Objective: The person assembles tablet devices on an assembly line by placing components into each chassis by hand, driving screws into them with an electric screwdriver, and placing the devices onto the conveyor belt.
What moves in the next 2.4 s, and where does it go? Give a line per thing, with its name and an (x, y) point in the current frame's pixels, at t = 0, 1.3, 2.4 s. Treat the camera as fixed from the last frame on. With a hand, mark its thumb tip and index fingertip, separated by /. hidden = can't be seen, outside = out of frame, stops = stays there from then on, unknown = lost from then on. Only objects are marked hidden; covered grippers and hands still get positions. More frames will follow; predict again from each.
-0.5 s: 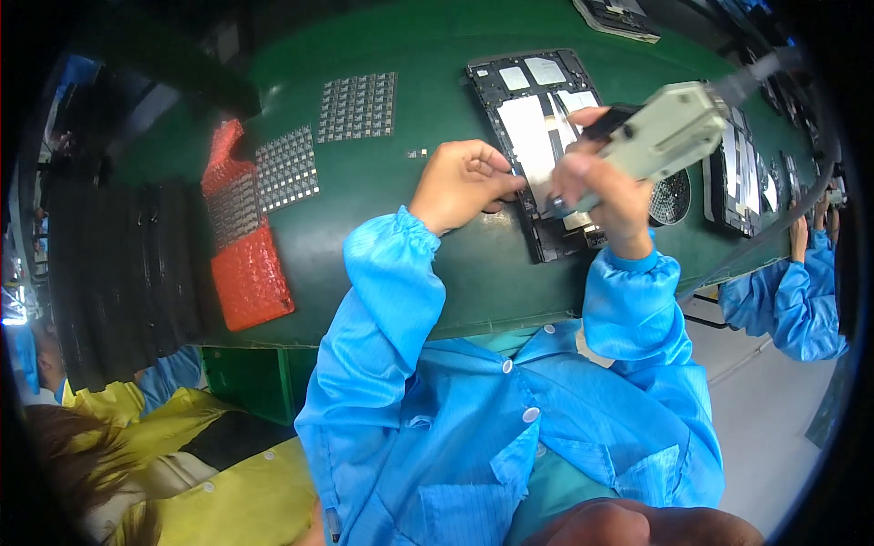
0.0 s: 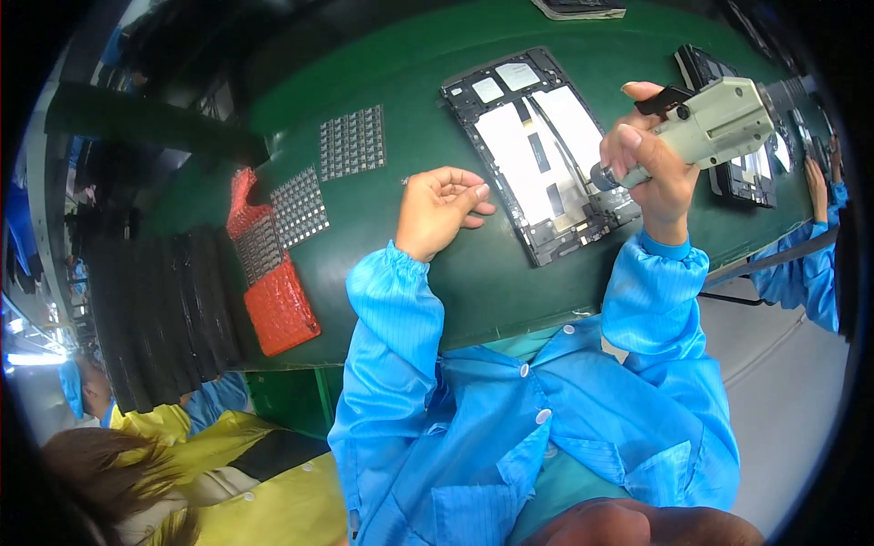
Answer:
electric screwdriver: (703, 130) (673, 141) (585, 144)
open black tablet chassis: (541, 153) (476, 86) (371, 11)
left hand: (486, 189)/(484, 184) (489, 170)/(490, 145) (468, 67)/(448, 33)
right hand: (629, 129)/(627, 84) (596, 153)/(600, 107) (544, 180)/(546, 138)

